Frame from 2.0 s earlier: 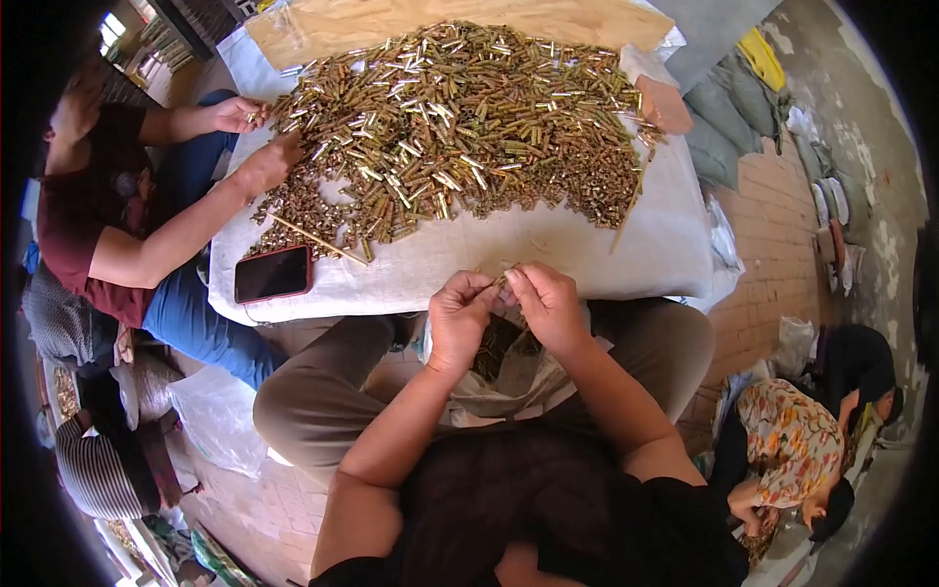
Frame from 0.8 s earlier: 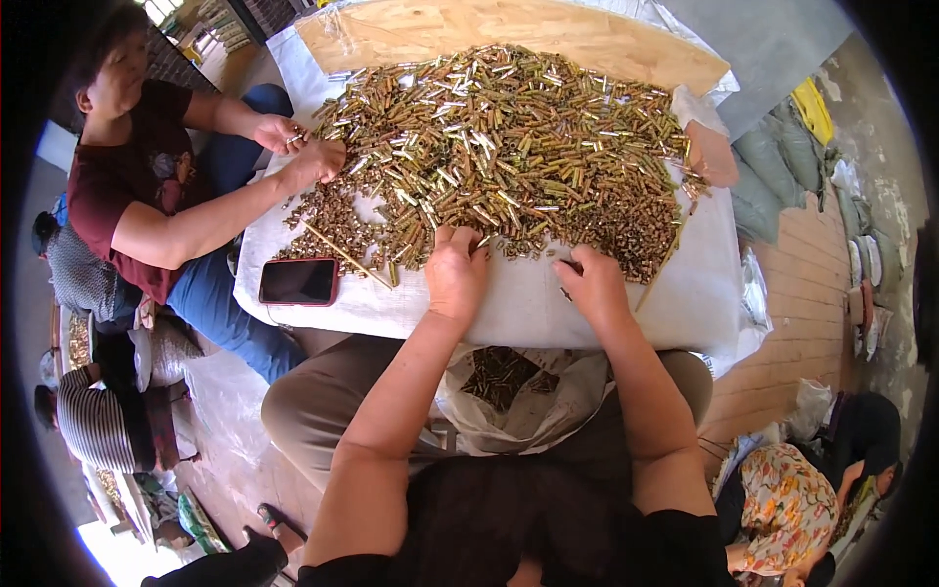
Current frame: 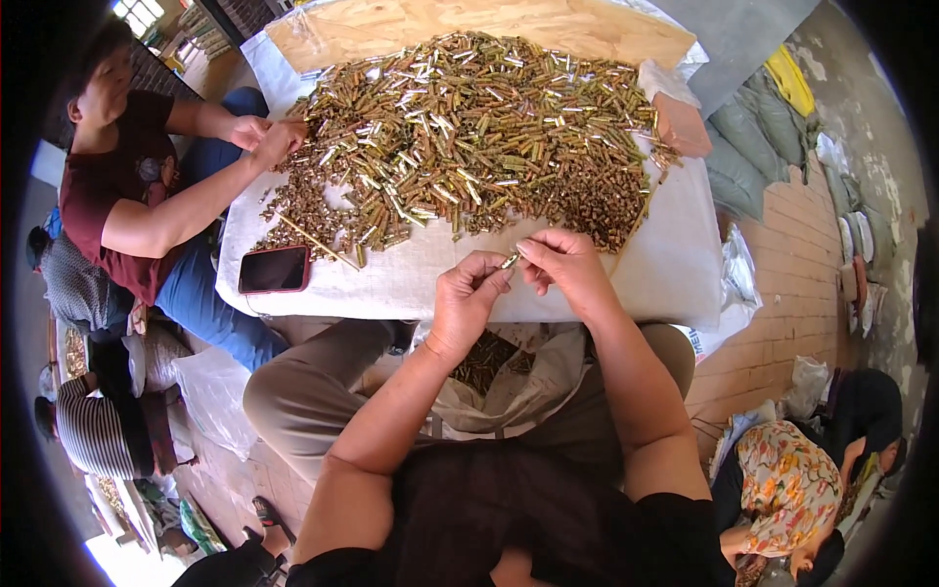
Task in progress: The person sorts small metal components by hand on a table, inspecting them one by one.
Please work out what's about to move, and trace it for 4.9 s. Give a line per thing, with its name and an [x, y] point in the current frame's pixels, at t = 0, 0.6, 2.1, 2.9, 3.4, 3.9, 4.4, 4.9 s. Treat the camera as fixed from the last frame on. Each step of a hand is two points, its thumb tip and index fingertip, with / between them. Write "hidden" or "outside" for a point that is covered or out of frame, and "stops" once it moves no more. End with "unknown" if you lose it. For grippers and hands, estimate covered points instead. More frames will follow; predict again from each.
brass-colored metal sleeve: hidden hidden hidden hidden hidden hidden [455, 231] [504, 254]
left hand: [508, 274]/[508, 269] [509, 276]/[512, 276] [485, 274]/[488, 279] [484, 280]/[491, 285] [472, 264]/[466, 264] [459, 234]/[451, 223] [457, 243]/[452, 235] [500, 263]/[497, 257]
right hand: [522, 240]/[522, 254] [514, 253]/[528, 264] [495, 267]/[498, 273] [497, 279]/[491, 271] [515, 234]/[519, 219] [520, 235]/[527, 230] [509, 235]/[506, 235] [518, 241]/[517, 256]

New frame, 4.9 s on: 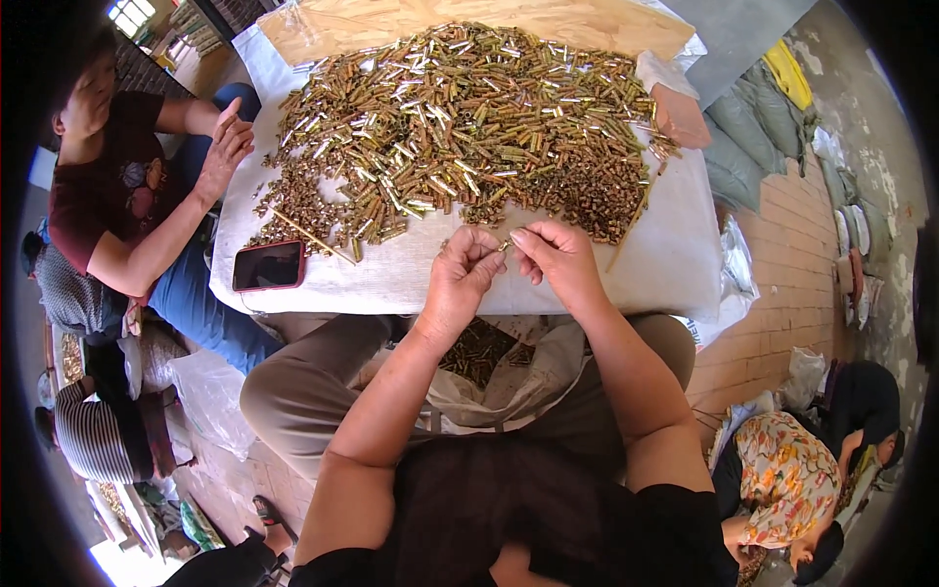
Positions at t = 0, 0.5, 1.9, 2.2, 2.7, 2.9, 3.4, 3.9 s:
brass-colored metal sleeve: hidden hidden [482, 242] [492, 248] [481, 240] [481, 253] [500, 260] [489, 266]
left hand: [500, 255]/[497, 250] [503, 264]/[501, 262] [480, 253]/[475, 249] [493, 259]/[490, 249] [483, 242]/[481, 241] [490, 252]/[486, 253] [503, 271]/[503, 264] [497, 274]/[496, 278]
right hand: [518, 233]/[516, 248] [512, 249]/[520, 253] [514, 230]/[521, 229] [510, 234]/[507, 244] [495, 260]/[494, 263] [518, 234]/[514, 237] [509, 241]/[511, 255] [495, 260]/[511, 260]

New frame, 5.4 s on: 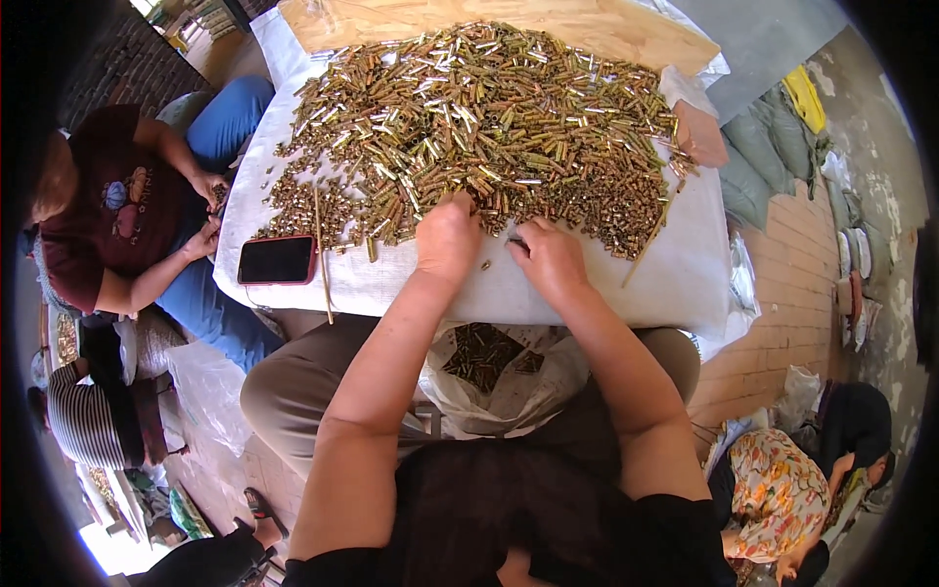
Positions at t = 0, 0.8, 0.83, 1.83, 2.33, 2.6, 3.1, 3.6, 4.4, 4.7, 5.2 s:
brass-colored metal sleeve: hidden [515, 255] [515, 255] [524, 315] hidden hidden hidden hidden hidden hidden hidden
brass-colored metal sleeve: hidden hidden hidden hidden [481, 239] [504, 257] [526, 258] [523, 262] stops
left hand: [474, 216]/[468, 212] [512, 262]/[514, 257] [512, 262]/[514, 258] [494, 276]/[496, 272] [479, 242]/[481, 235] [507, 262]/[504, 259] [516, 267]/[519, 260] [512, 266]/[516, 265] [504, 265]/[509, 263] [506, 268]/[511, 265] [511, 268]/[515, 267]
right hand: [514, 245]/[521, 238] [532, 237]/[526, 243] [531, 238]/[526, 245] [523, 243]/[540, 245] [525, 236]/[528, 232] [532, 248]/[529, 252] [541, 242]/[537, 253] [530, 246]/[535, 260] [534, 244]/[530, 254] [530, 247]/[530, 261] [525, 253]/[528, 258]

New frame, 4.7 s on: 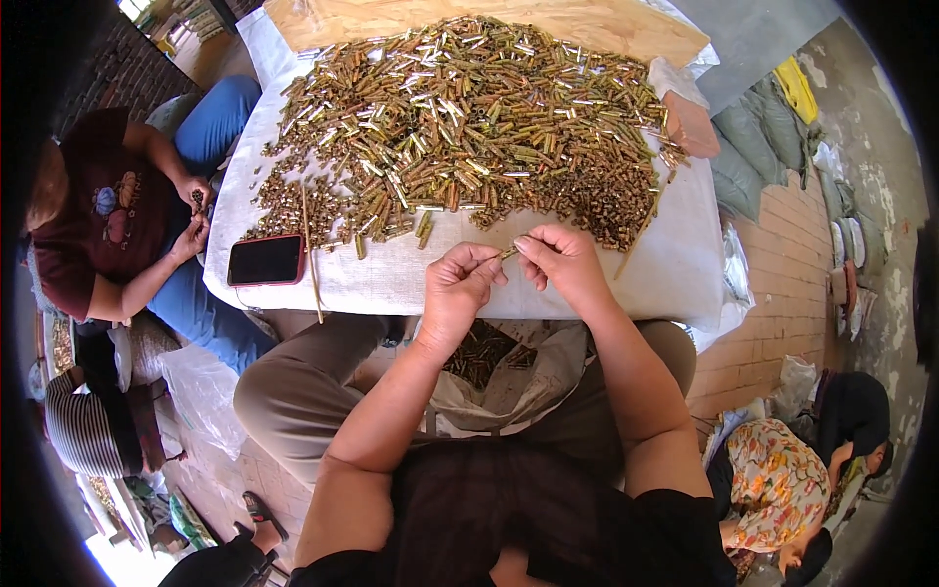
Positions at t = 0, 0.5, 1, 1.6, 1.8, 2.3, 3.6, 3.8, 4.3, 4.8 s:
left hand: [496, 261]/[501, 259] [501, 262]/[505, 260] [484, 258]/[488, 257] [472, 223]/[484, 192] [460, 251]/[476, 223] [479, 242]/[471, 233] [511, 302]/[515, 299] [512, 304]/[514, 304] [503, 305]/[504, 305] [501, 230]/[495, 225]
right hand: [520, 239]/[520, 254] [515, 246]/[518, 251] [493, 268]/[496, 251] [525, 230]/[504, 200] [526, 255]/[502, 234] [529, 242]/[537, 231] [533, 278]/[531, 289] [528, 284]/[536, 292] [513, 285]/[520, 284] [528, 233]/[541, 228]

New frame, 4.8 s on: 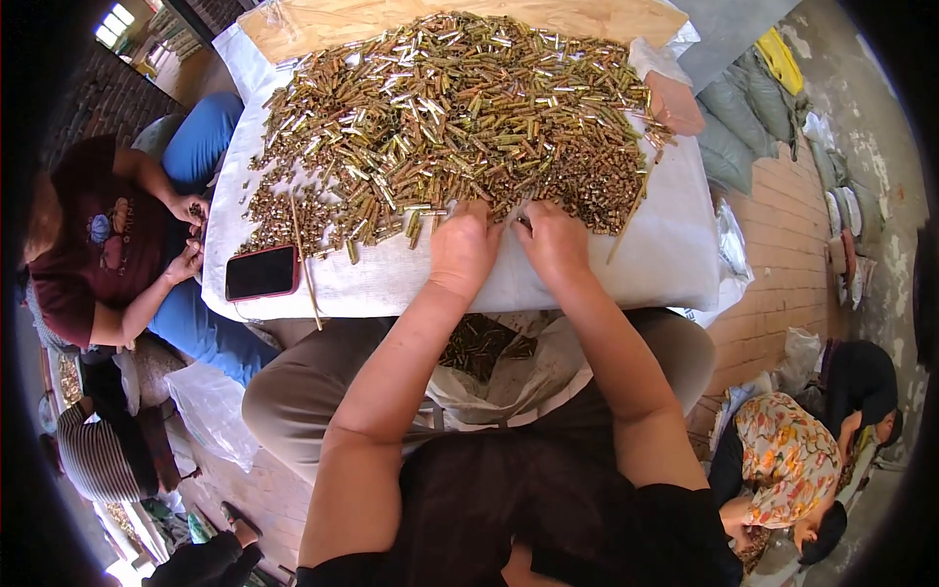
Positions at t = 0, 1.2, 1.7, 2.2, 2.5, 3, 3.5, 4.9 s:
brass-colored metal sleeve: hidden [523, 261] [514, 274] [495, 283] hidden hidden hidden hidden
brass-colored metal sleeve: hidden hidden hidden hidden hidden [490, 253] [513, 276] hidden
left hand: [490, 223]/[484, 220] [518, 269]/[521, 268] [511, 283]/[514, 284] [500, 293]/[503, 290] [465, 245]/[459, 236] [485, 263]/[480, 262] [506, 285]/[507, 285] [469, 223]/[461, 220]
right hand: [518, 224]/[530, 218] [539, 246]/[534, 259] [524, 262]/[532, 275] [499, 276]/[522, 284] [491, 233]/[502, 225] [509, 240]/[510, 249] [520, 259]/[525, 273] [502, 229]/[511, 233]

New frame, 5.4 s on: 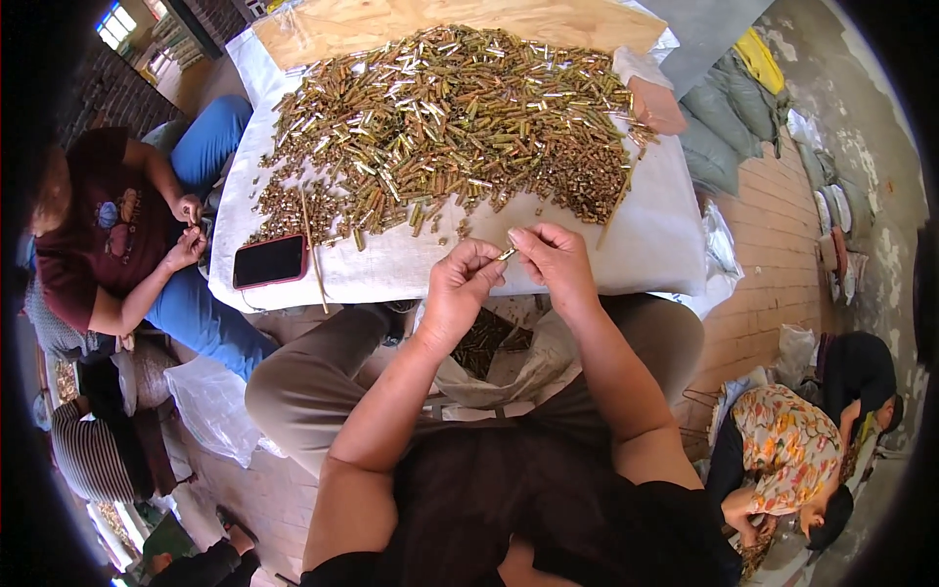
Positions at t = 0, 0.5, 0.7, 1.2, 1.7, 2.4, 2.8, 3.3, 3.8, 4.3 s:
brass-colored metal sleeve: [506, 254] [506, 262] [498, 263] [473, 254] hidden hidden hidden hidden hidden hidden
brass-colored metal sleeve: hidden hidden hidden hidden hidden [466, 249] [487, 260] [491, 269] [485, 288] hidden
left hand: [502, 263]/[501, 260] [503, 266]/[503, 269] [495, 272]/[495, 275] [473, 263]/[473, 267] [435, 224]/[430, 219] [463, 260]/[459, 257] [483, 271]/[486, 265] [486, 277]/[488, 275] [481, 293]/[481, 295] [420, 233]/[408, 229]
right hand: [516, 231]/[516, 244] [511, 246]/[520, 259] [506, 250]/[513, 261] [482, 251]/[491, 258] [481, 233]/[471, 224] [495, 230]/[502, 230] [499, 243]/[497, 253] [500, 256]/[509, 266] [484, 256]/[494, 255] [481, 241]/[490, 235]

